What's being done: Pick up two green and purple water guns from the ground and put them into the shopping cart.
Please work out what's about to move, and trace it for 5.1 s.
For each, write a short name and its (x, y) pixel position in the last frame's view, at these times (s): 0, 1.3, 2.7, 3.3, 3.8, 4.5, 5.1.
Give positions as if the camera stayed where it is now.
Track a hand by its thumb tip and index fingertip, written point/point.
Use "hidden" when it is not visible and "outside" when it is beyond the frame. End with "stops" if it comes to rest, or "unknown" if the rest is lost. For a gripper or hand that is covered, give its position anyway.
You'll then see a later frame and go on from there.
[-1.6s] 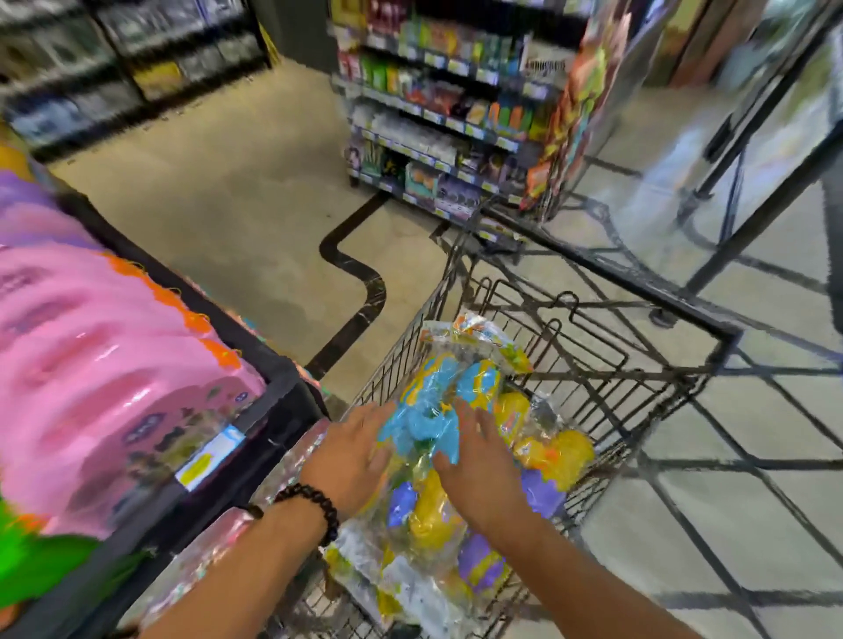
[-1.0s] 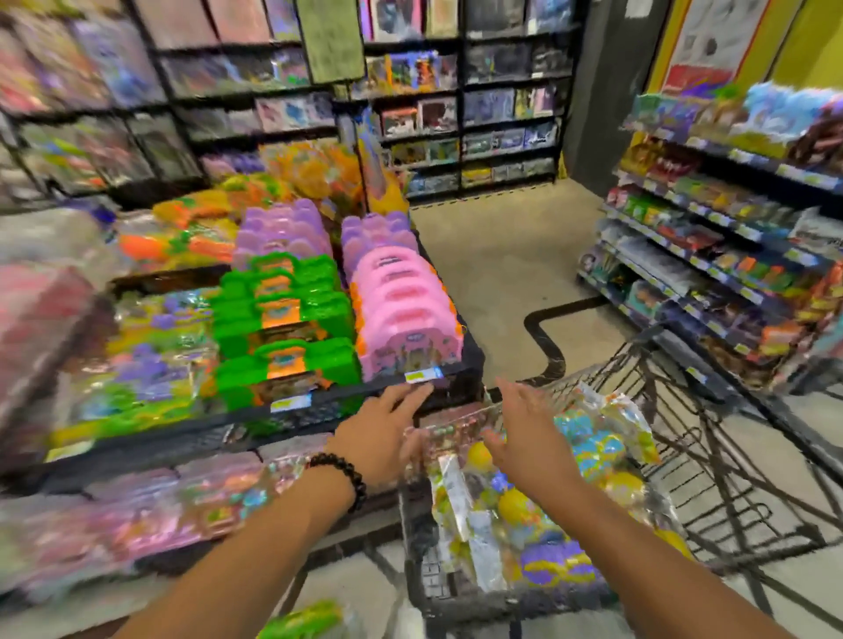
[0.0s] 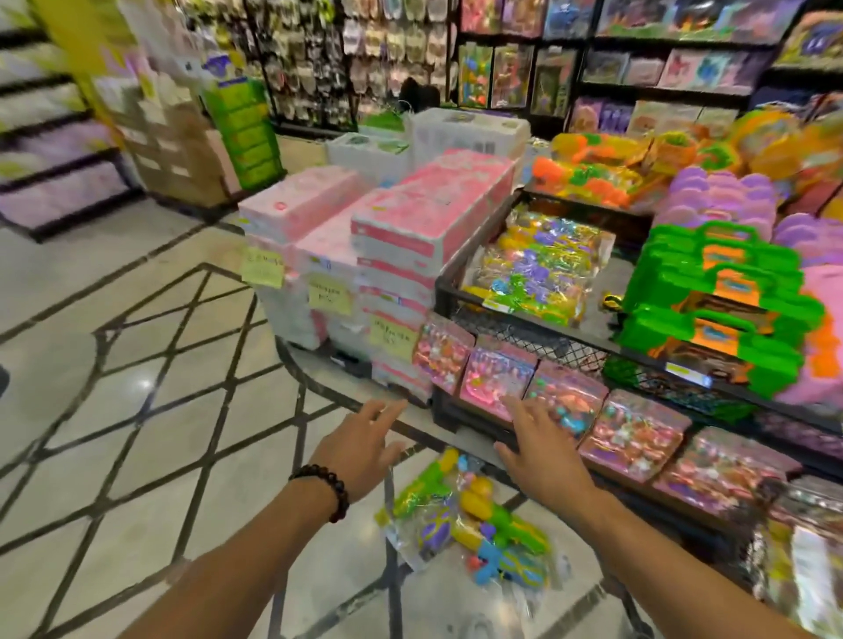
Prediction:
bagged green and yellow water gun: (424, 486) (424, 486) (431, 473) (407, 436) (412, 421) (513, 402) outside
bagged purple and yellow water gun: (444, 522) (444, 522) (456, 506) (439, 471) (463, 456) (579, 481) outside
left hand: (401, 438)/(403, 400) (372, 371)/(384, 358) (412, 501)/(420, 477) (388, 466)/(397, 439) (389, 453)/(401, 420) (474, 439)/(493, 398) (758, 464)/(827, 398)
right hand: (498, 443)/(507, 397) (411, 413)/(428, 398) (422, 517)/(446, 507) (411, 490)/(437, 476) (428, 480)/(461, 458) (508, 506)/(567, 495) outside

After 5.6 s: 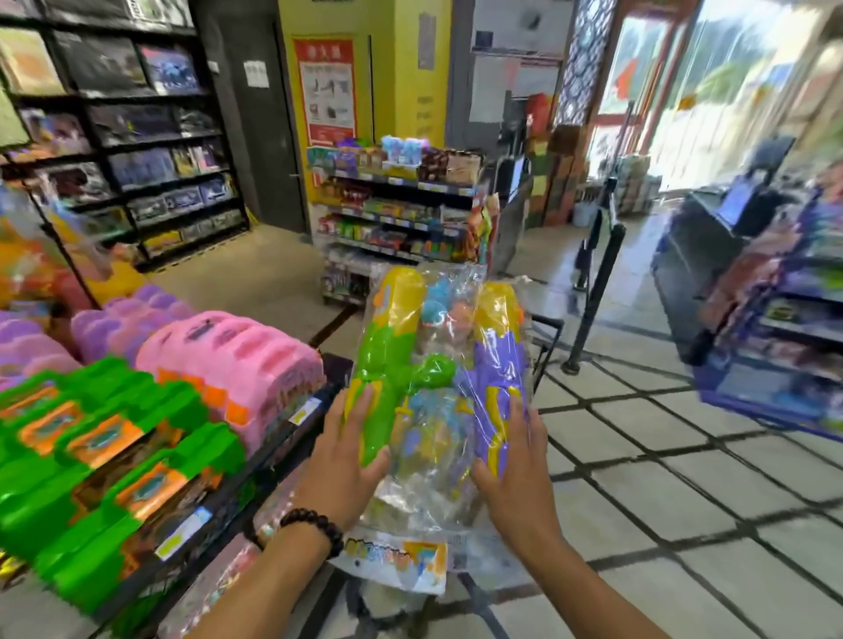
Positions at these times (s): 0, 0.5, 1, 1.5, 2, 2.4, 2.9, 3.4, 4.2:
bagged green and yellow water gun: (391, 362) (401, 337) (442, 335) (445, 359) (450, 384) (459, 388) stops
bagged purple and yellow water gun: (498, 372) (514, 350) (528, 354) (517, 376) (494, 408) (506, 418) (503, 409) stops
left hand: (388, 452)/(369, 388) (402, 388)/(387, 340) (448, 365)/(441, 328) (451, 382)/(446, 349) (444, 402)/(442, 371) (457, 407)/(450, 380) (468, 408)/(457, 379) (460, 354)/(450, 337) (402, 462)/(362, 457)
right hand: (479, 462)/(520, 395) (483, 400)/(518, 356) (513, 373)/(538, 348) (500, 392)/(524, 364) (471, 405)/(495, 396) (473, 423)/(495, 405) (487, 405)/(492, 390) (476, 355)/(476, 335) (429, 403)/(402, 385)

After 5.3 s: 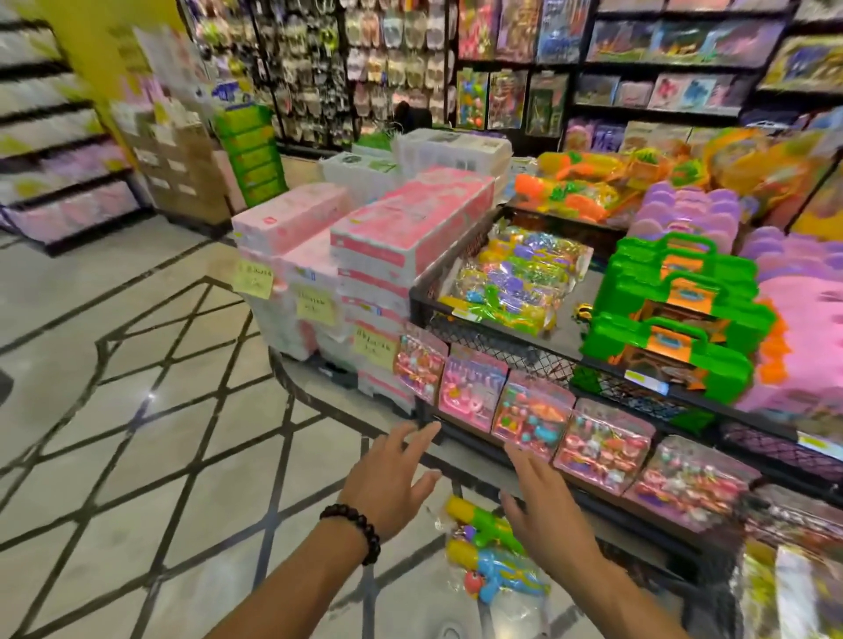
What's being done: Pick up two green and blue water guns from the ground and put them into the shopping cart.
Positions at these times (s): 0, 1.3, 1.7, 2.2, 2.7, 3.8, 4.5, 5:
bagged green and yellow water gun: (485, 523) (485, 523) (485, 523) (485, 523) (485, 523) (492, 529) (505, 521) (585, 504)
bagged blue and yellow water gun: (495, 567) (495, 567) (495, 567) (495, 567) (495, 567) (498, 568) (506, 570) (581, 565)
left hand: (437, 469)/(433, 423) (492, 348)/(516, 340) (484, 382)/(510, 376) (484, 424)/(512, 424) (467, 486)/(485, 489) (466, 516)/(491, 510) (472, 502)/(503, 496) (515, 463)/(560, 458)
right hand: (503, 491)/(513, 441) (495, 419)/(531, 424) (481, 446)/(514, 452) (467, 464)/(491, 480) (461, 512)/(475, 528) (475, 539)/(492, 561) (468, 526)/(494, 559) (505, 498)/(553, 534)

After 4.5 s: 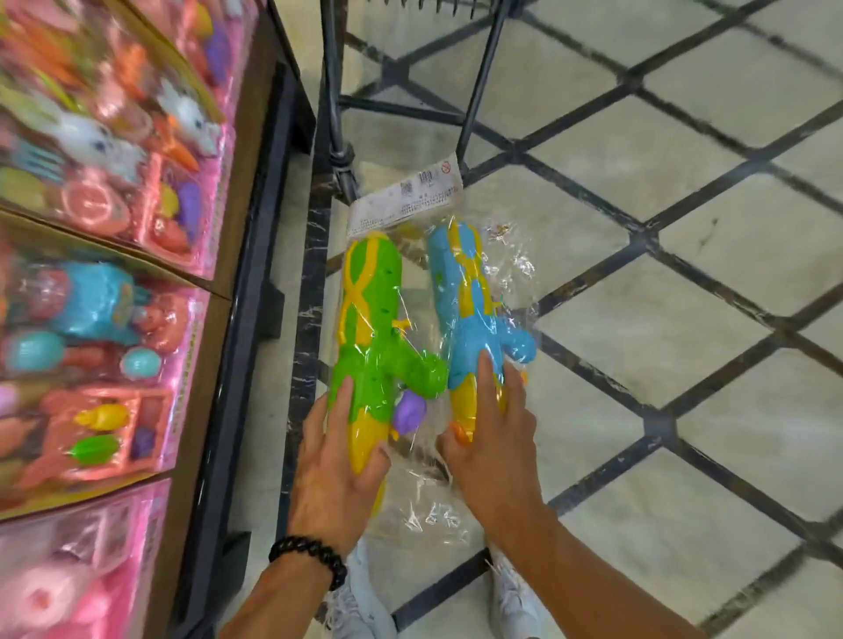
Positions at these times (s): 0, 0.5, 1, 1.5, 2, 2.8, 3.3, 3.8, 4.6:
bagged green and yellow water gun: (370, 358) hidden hidden hidden hidden hidden outside outside hidden
bagged blue and yellow water gun: (472, 329) hidden hidden hidden hidden hidden hidden outside hidden

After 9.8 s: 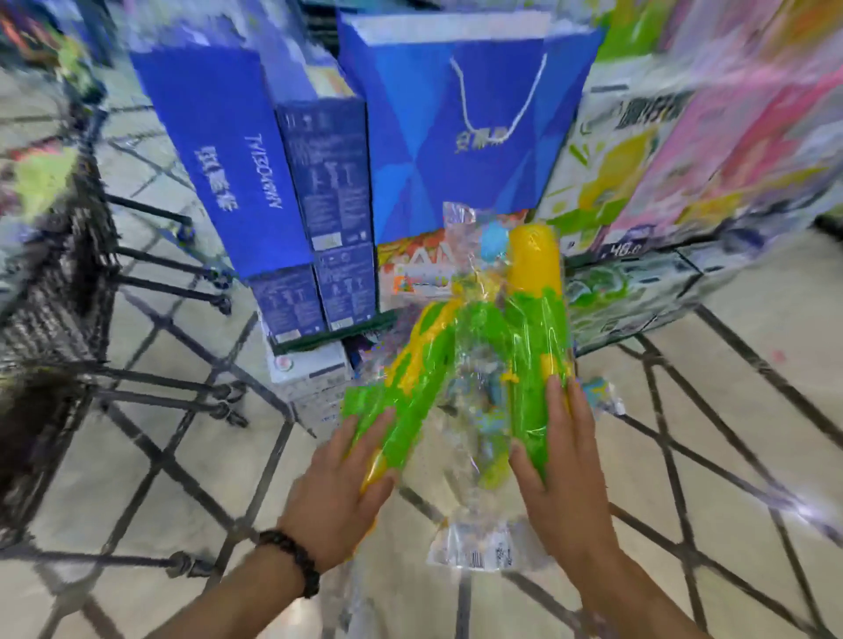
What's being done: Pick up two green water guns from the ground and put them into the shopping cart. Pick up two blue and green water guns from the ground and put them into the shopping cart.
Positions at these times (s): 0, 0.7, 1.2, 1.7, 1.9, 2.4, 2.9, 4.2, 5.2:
right hand: (516, 443)/(559, 377) outside unknown

